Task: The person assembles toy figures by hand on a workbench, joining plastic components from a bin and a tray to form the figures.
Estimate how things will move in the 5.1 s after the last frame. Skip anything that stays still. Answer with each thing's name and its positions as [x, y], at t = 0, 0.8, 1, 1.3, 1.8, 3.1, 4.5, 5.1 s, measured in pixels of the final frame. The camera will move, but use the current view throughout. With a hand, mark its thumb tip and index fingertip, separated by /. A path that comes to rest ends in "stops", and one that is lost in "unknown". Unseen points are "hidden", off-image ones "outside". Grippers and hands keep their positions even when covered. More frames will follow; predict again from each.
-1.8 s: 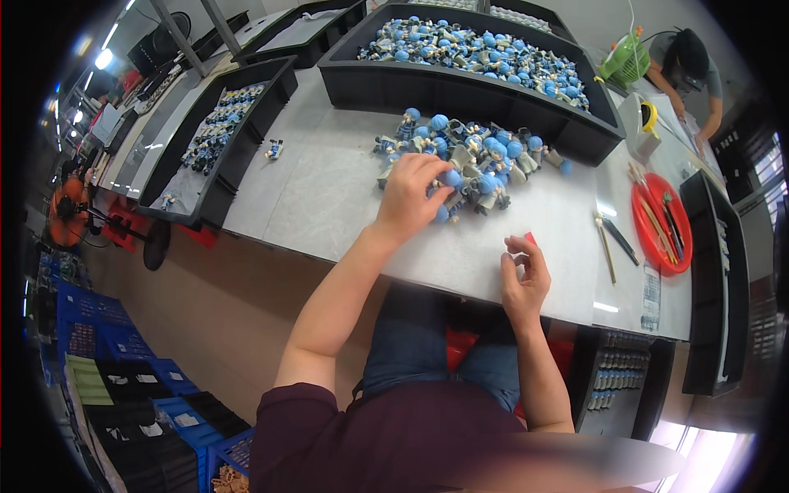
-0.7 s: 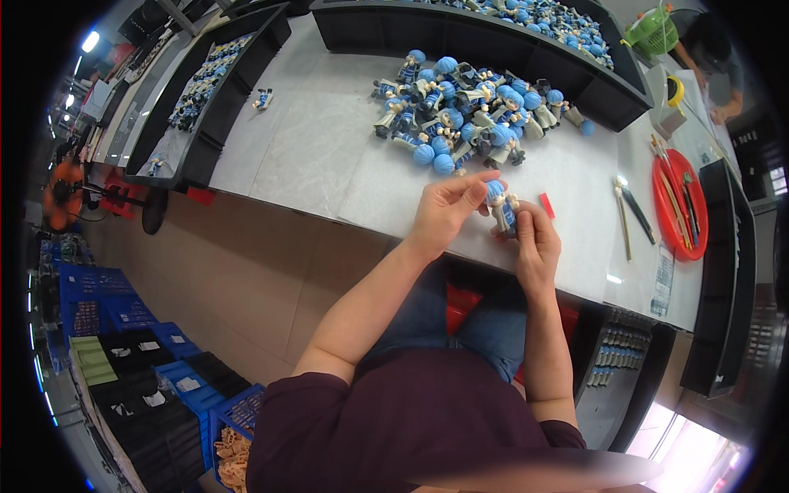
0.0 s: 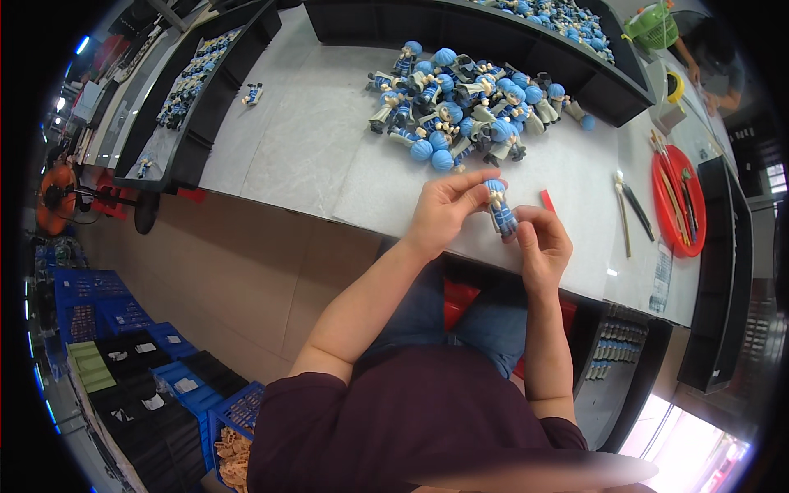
left hand: [484, 187]/[497, 172] [484, 207]/[495, 182] [480, 210]/[489, 184] [479, 212]/[484, 185] [478, 187]/[480, 168] [480, 203]/[482, 162] [488, 215]/[499, 181] [498, 216]/[499, 178]
right hand: [521, 224]/[520, 210] [504, 240]/[523, 213] [505, 239]/[522, 212] [501, 240]/[518, 210] [496, 233]/[510, 202] [505, 225]/[539, 188] [505, 220]/[531, 194] [561, 194]/[560, 181]

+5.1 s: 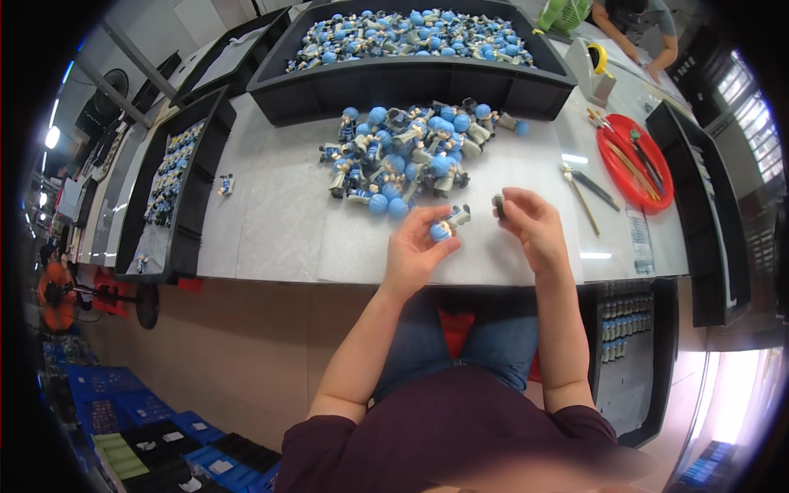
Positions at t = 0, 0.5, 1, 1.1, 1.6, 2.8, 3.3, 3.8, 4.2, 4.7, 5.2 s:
blue-haired toy figure: [449, 224] [450, 230] [454, 213] [453, 216] [435, 219] [438, 228] [463, 236] [644, 327] [624, 359] [620, 350] hidden
left hand: [454, 243]/[446, 210] [456, 246]/[454, 223] [456, 226]/[457, 203] [458, 229]/[458, 205] [446, 232]/[441, 205] [442, 242]/[437, 215] [445, 243]/[447, 220] [387, 304]/[395, 284] [298, 358]/[299, 358] [313, 357]/[310, 353] [383, 278]/[385, 266]
right hand: [506, 205]/[503, 193] [506, 213]/[504, 200] [510, 208]/[510, 194] [508, 209]/[507, 195] [495, 211]/[495, 201] [457, 220]/[458, 214] [481, 246]/[482, 218] [642, 335]/[648, 333] [623, 358]/[627, 362] [621, 347]/[622, 349] [657, 297]/[670, 296]

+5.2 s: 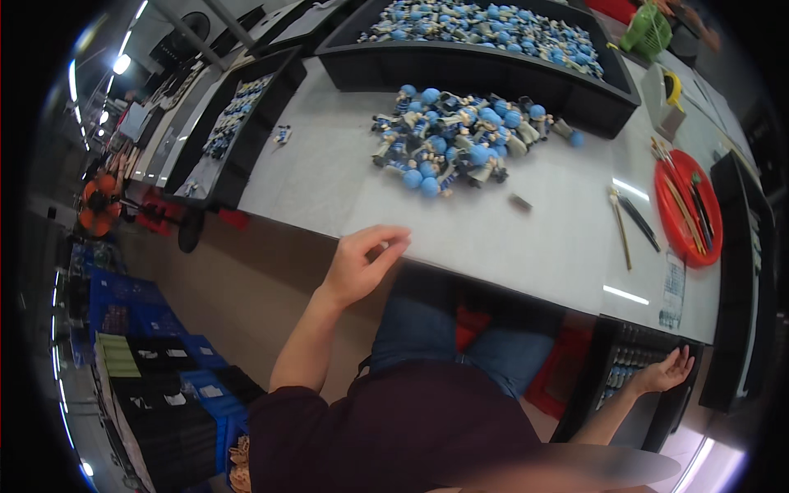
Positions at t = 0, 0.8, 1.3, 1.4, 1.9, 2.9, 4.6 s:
blue-haired toy figure: [439, 181] [473, 224] [480, 222] stops
left hand: [403, 247]/[408, 236] [456, 210]/[465, 200] [462, 209]/[475, 193] stops
right hand: [676, 354]/[689, 357] [483, 244]/[491, 216] [501, 233]/[496, 221] [503, 234]/[496, 221] [484, 247]/[497, 216] [486, 249]/[503, 215] [489, 247]/[494, 224]

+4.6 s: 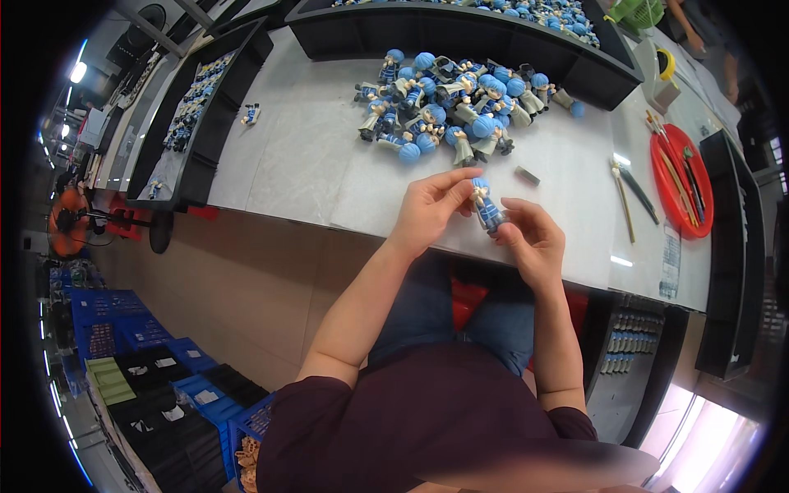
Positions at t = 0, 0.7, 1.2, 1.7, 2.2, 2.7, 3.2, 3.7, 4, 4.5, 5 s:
small red and gray sanding block: [528, 176] [528, 176] [528, 176] [528, 176] [528, 176] [528, 176] [528, 176] [528, 176] [537, 174] [524, 195] [523, 193]
left hand: [471, 186]/[481, 173] [470, 188]/[478, 169] [468, 202]/[473, 171] [473, 201]/[481, 177] [471, 194]/[481, 177] [475, 210]/[480, 173] [474, 202]/[479, 175] [476, 206]/[480, 172] [483, 200]/[492, 176] [496, 210]/[499, 190] [499, 215]/[499, 194]
right hand: [501, 228]/[503, 202] [498, 230]/[507, 202] [499, 224]/[520, 186] [501, 227]/[526, 187] [503, 230]/[525, 190] [501, 225]/[520, 191] [498, 224]/[523, 192] [529, 200]/[540, 172] [540, 179]/[538, 163] [528, 198]/[530, 184] [523, 198]/[531, 184]

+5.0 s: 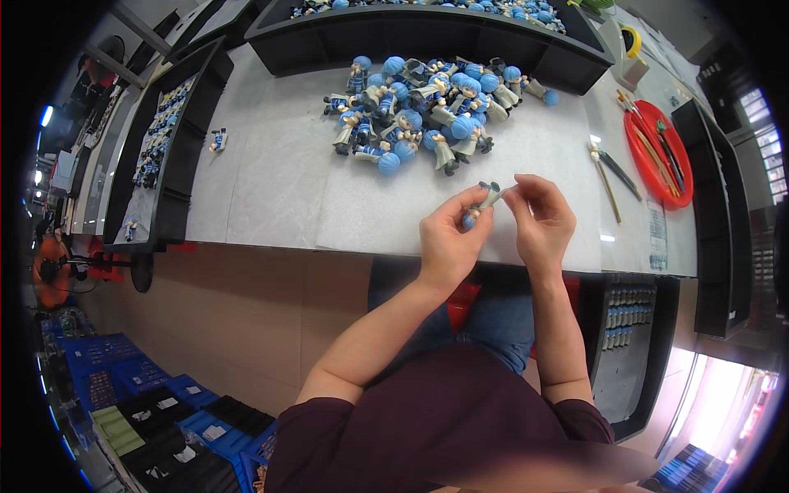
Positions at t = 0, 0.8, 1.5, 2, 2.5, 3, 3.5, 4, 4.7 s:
right hand: [509, 195]/[516, 180] [509, 192]/[532, 193] [510, 192]/[533, 197] [507, 194]/[529, 198] [511, 191]/[534, 197] [522, 183]/[540, 185] [510, 196]/[519, 186] [517, 191]/[526, 165] [511, 190]/[532, 184]

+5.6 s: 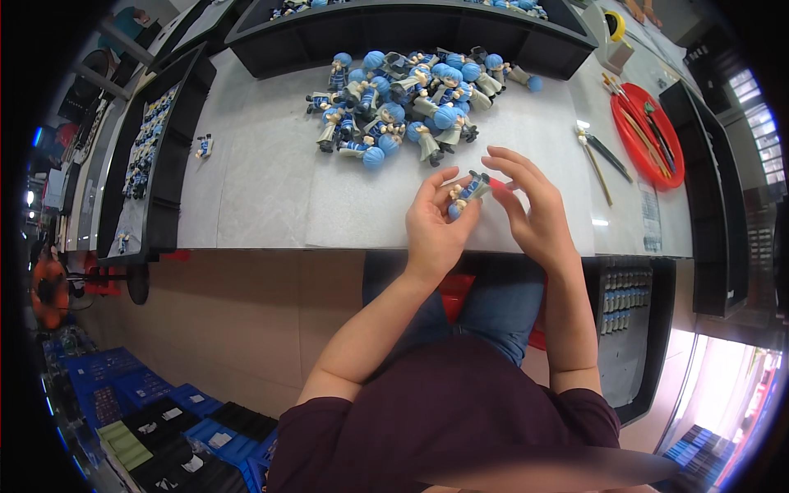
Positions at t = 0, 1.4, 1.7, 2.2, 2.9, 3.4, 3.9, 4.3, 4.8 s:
blue-haired toy figure: [467, 195] [466, 194] [499, 215] [646, 322] hidden hidden hidden hidden hidden
blue-haired toy figure: [362, 154] [362, 154] [362, 154] [362, 154] [362, 154] [383, 140] [402, 182] [469, 178] [464, 180]
left hand: [478, 203]/[459, 171] [476, 203]/[453, 169] [465, 207]/[453, 170] [445, 201]/[438, 172] [469, 201]/[465, 177] [405, 168]/[396, 152] [397, 202]/[395, 175] [445, 175]/[453, 155] [449, 176]/[450, 155]
right hand: [503, 188]/[495, 162] [507, 183]/[503, 157] [530, 221]/[527, 203] [644, 327]/[647, 327] [632, 333]/[632, 337] [654, 265]/[667, 259] [475, 214]/[477, 186] [478, 205]/[487, 173] [480, 202]/[488, 171]

